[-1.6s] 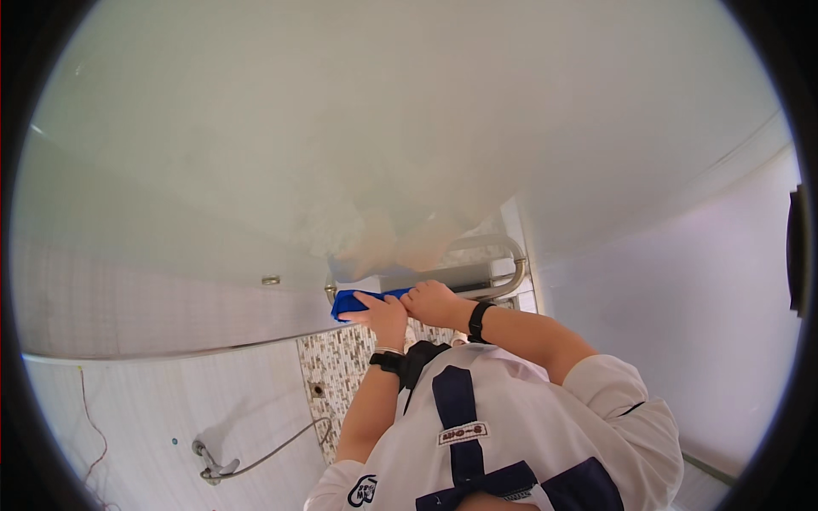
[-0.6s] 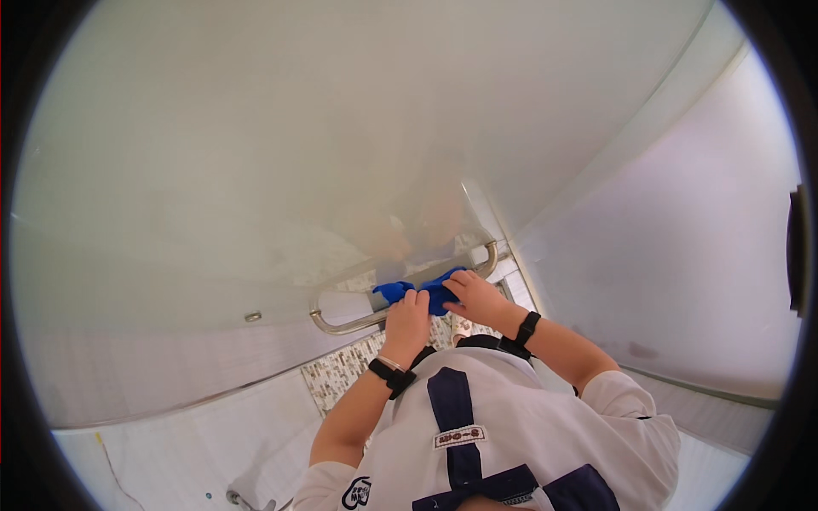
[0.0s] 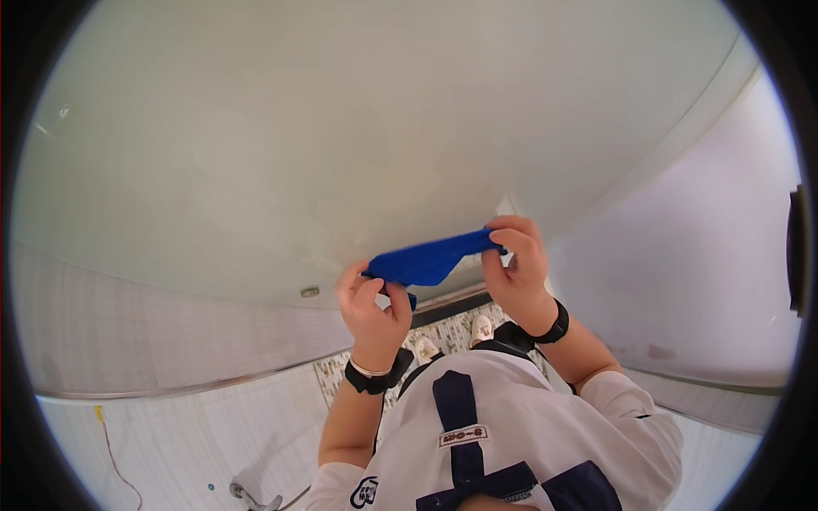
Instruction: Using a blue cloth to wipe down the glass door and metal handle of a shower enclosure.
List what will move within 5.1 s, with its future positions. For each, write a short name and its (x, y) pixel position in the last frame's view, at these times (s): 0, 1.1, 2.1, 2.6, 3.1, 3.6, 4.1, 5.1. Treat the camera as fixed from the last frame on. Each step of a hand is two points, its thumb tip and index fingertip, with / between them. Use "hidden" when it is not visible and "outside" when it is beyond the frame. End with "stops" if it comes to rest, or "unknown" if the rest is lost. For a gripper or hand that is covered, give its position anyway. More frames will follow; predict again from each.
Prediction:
blue cloth: (431, 259) (364, 195) (378, 218) (308, 52) (307, 56) (300, 50) (259, 94) (323, 18)
frosted glass shower door with metal handle: (383, 160) (383, 160) (383, 160) (383, 160) (383, 160) (383, 160) (383, 160) (424, 5)
left hand: (391, 284)/(383, 270) (367, 225)/(293, 204) (382, 226)/(363, 207) (281, 89)/(183, 43) (287, 78)/(208, 45) (279, 74)/(212, 47) (286, 107)/(183, 87) (320, 38)/outside
right hand: (488, 248)/(489, 236) (389, 199)/(393, 130) (434, 231)/(411, 218) (410, 135)/(384, 65) (404, 142)/(380, 68) (407, 143)/(384, 68) (390, 143)/(352, 68) (440, 143)/(415, 58)

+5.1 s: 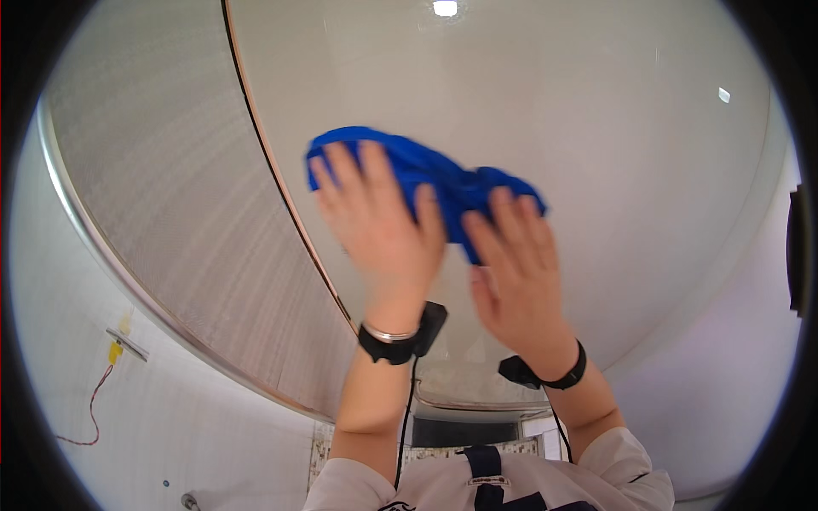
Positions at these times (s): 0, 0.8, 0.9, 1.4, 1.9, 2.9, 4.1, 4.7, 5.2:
blue cloth: (435, 179) (588, 193) (531, 192) (573, 134) (722, 163) (629, 247) (540, 277) (492, 273) (633, 303)
frosted glass shower door with metal handle: (492, 160) (563, 130) (562, 141) (584, 91) (702, 130) (621, 177) (596, 201) (591, 207) (628, 196)
left hand: (429, 189)/(379, 140) (577, 223)/(561, 164) (514, 208)/(481, 155) (581, 168)/(551, 108) (734, 199)/(736, 163) (620, 263)/(609, 233) (523, 278)/(487, 247) (489, 270)/(442, 252) (638, 308)/(631, 265)
right hand: (482, 269)/(477, 216) (603, 238)/(635, 194) (549, 236)/(563, 195) (595, 178)/(611, 165) (737, 205)/(745, 183) (633, 268)/(642, 239) (570, 311)/(560, 282) (515, 303)/(503, 280) (632, 348)/(649, 329)

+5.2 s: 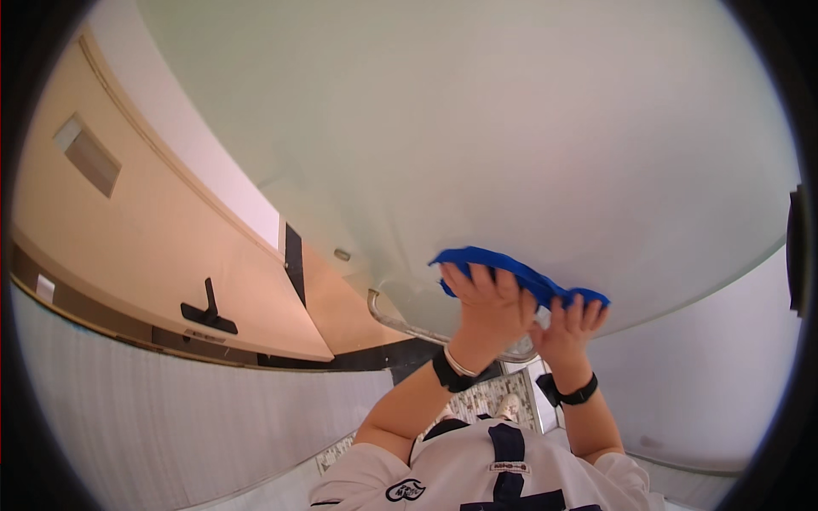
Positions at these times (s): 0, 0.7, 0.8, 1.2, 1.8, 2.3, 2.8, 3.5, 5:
blue cloth: (521, 276) (573, 293) (560, 301) (603, 271) (591, 286) (660, 285) (671, 286) (757, 202) (633, 292)
frosted glass shower door with metal handle: (486, 166) (543, 171) (539, 157) (590, 181) (540, 202) (606, 125) (683, 192) stops
left hand: (525, 285)/(501, 247) (566, 302)/(556, 269) (555, 306)/(545, 277) (600, 270)/(588, 223) (583, 281)/(539, 255) (668, 302)/(667, 278) (659, 310)/(675, 285) (743, 242)/(759, 208) (622, 315)/(636, 295)
right hand: (530, 318)/(552, 296) (577, 310)/(610, 295) (568, 315)/(591, 303) (606, 306)/(622, 290) (604, 311)/(612, 293) (656, 302)/(678, 269) (668, 288)/(699, 265) (753, 223)/(770, 194) (629, 305)/(648, 286)

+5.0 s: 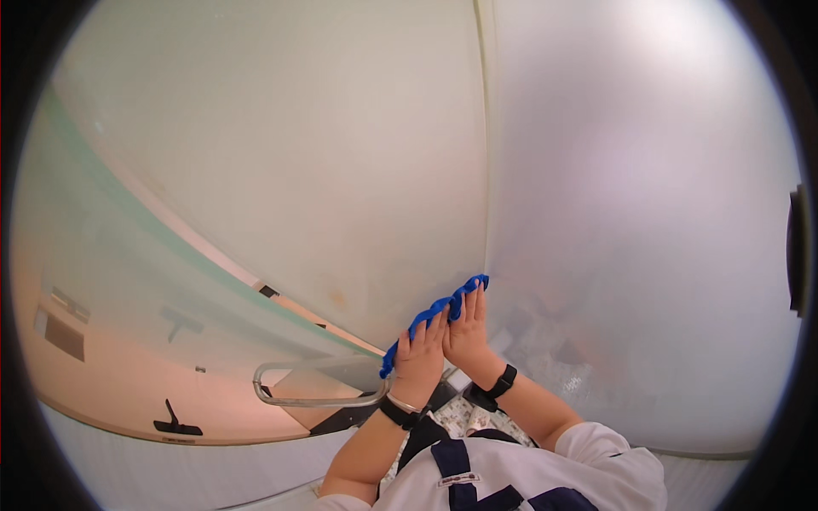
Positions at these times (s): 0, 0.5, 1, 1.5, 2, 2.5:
blue cloth: (437, 308) (434, 317) (455, 334) (441, 345) (405, 317) (370, 314)
left hand: (435, 334)/(440, 309) (433, 353)/(425, 328) (435, 366)/(443, 342) (423, 380)/(429, 359) (393, 356)/(378, 336) (370, 363)/(337, 336)
right hand: (441, 321)/(455, 293) (425, 319)/(456, 282) (439, 335)/(466, 310) (434, 348)/(460, 328) (388, 324)/(414, 280) (347, 334)/(365, 283)

